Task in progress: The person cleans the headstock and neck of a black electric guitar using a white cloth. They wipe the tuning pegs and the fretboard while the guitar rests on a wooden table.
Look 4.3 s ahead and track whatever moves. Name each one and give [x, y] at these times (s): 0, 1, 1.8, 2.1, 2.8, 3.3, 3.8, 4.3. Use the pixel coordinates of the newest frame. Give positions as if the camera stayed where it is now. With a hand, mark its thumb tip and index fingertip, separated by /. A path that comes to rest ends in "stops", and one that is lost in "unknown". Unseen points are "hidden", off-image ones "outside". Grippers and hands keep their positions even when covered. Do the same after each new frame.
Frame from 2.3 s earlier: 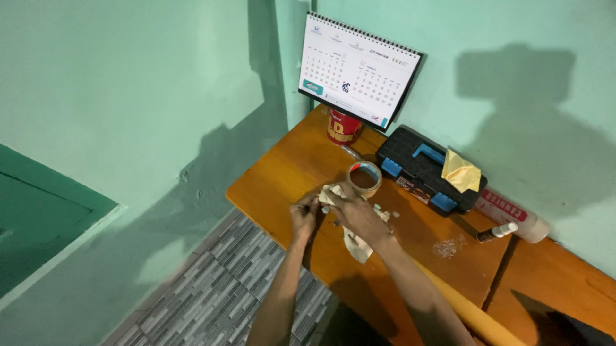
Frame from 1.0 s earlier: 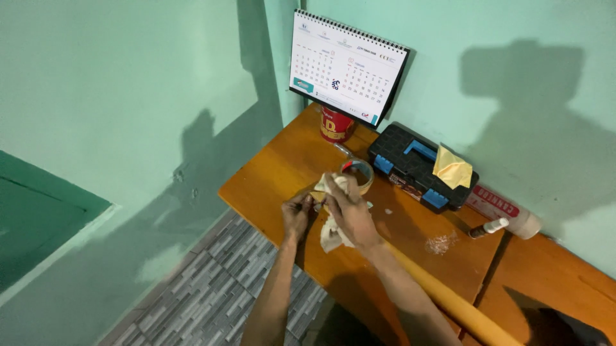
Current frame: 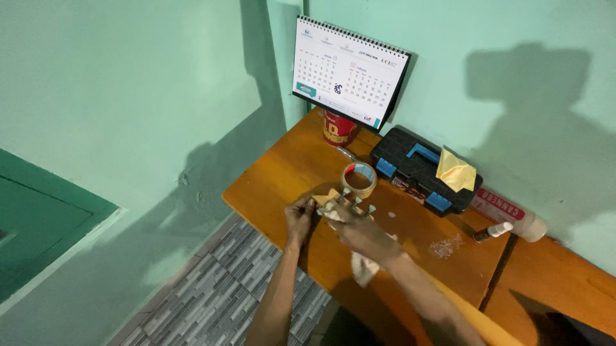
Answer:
white cloth: [361, 252] [343, 238] [353, 235] [372, 262] [369, 260] [345, 241] [358, 260] [379, 281]
right hand: [339, 235]/[330, 223] [331, 215]/[322, 203] [342, 211]/[338, 199] [352, 242]/[345, 226] [359, 248]/[352, 232] [338, 221]/[331, 201] [343, 232]/[335, 213] [359, 256]/[350, 239]

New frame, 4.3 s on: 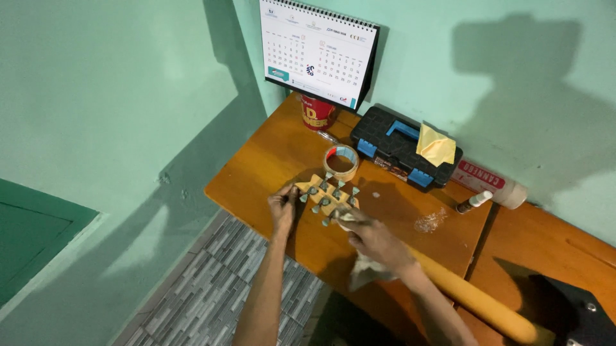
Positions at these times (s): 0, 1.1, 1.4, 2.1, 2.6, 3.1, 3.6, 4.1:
white cloth: [365, 261] [345, 237] [365, 255] [342, 249] [343, 257] [346, 259] [345, 258] [341, 258]
right hand: [344, 239]/[334, 223] [336, 212]/[333, 195] [343, 232]/[335, 220] [336, 229]/[326, 214] [326, 237]/[315, 229] [328, 241]/[320, 233] [330, 240]/[321, 231] [328, 238]/[315, 228]

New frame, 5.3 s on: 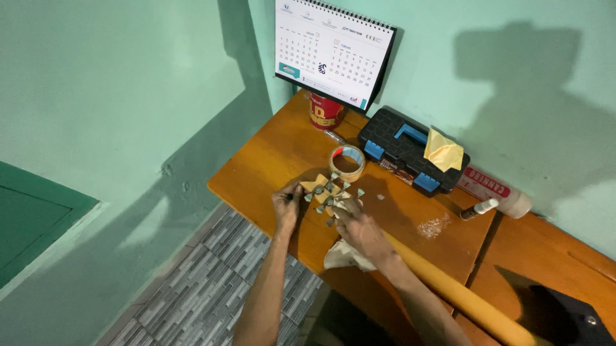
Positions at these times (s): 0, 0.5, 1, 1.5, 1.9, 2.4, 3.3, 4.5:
white cloth: [346, 251] [351, 244] [342, 250] [352, 244] [352, 250] [354, 240] [365, 249] [354, 241]

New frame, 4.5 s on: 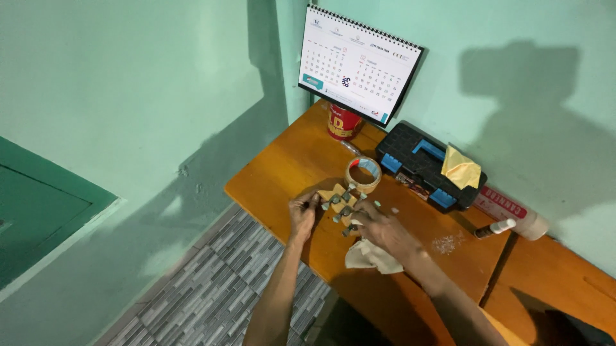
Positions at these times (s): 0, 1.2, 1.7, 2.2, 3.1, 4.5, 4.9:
white cloth: [370, 254] [373, 264] [364, 261] [354, 252] [381, 278] [376, 269] [384, 288]
right hand: [359, 228]/[352, 220] [356, 234]/[358, 225] [357, 225]/[356, 219] [347, 218]/[345, 208] [372, 246]/[367, 232] [374, 242]/[368, 225] [377, 264]/[368, 251]

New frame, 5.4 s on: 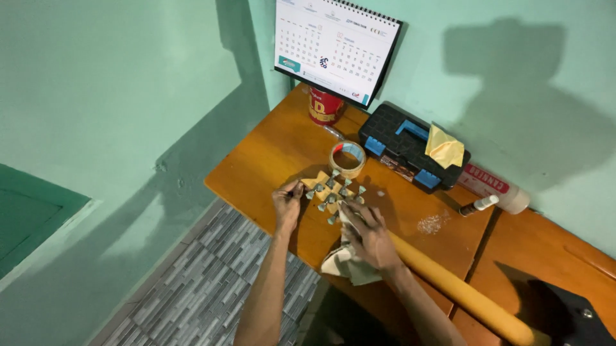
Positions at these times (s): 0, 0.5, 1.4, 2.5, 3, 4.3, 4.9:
white cloth: [349, 258] [377, 276] [364, 241] [345, 236] [387, 277] [350, 254] [373, 262]
right hand: [345, 228]/[341, 208] [380, 248]/[380, 232] [370, 209]/[376, 197] [358, 205]/[365, 195] [409, 245]/[398, 244] [349, 231]/[353, 217] [383, 235]/[386, 235]

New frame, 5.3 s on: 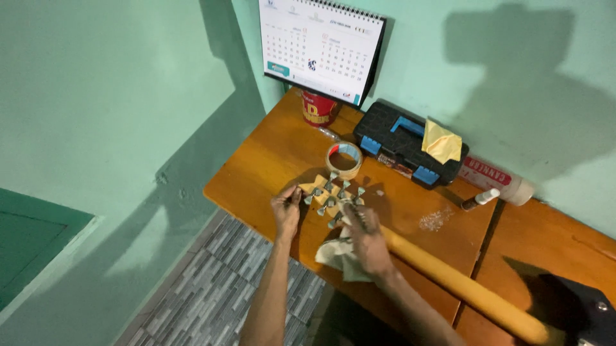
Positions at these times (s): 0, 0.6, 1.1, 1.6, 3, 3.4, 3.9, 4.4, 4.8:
white cloth: [342, 254] [373, 263] [359, 269] [357, 249] [369, 273] [344, 230] [361, 255] [347, 245] [377, 271]
right hand: [348, 227]/[340, 209] [357, 229]/[356, 214] [358, 239]/[354, 224] [362, 211]/[361, 217] [367, 239]/[357, 231] [335, 185]/[332, 176] [355, 223]/[342, 216] [335, 208]/[330, 199] [371, 231]/[371, 234]

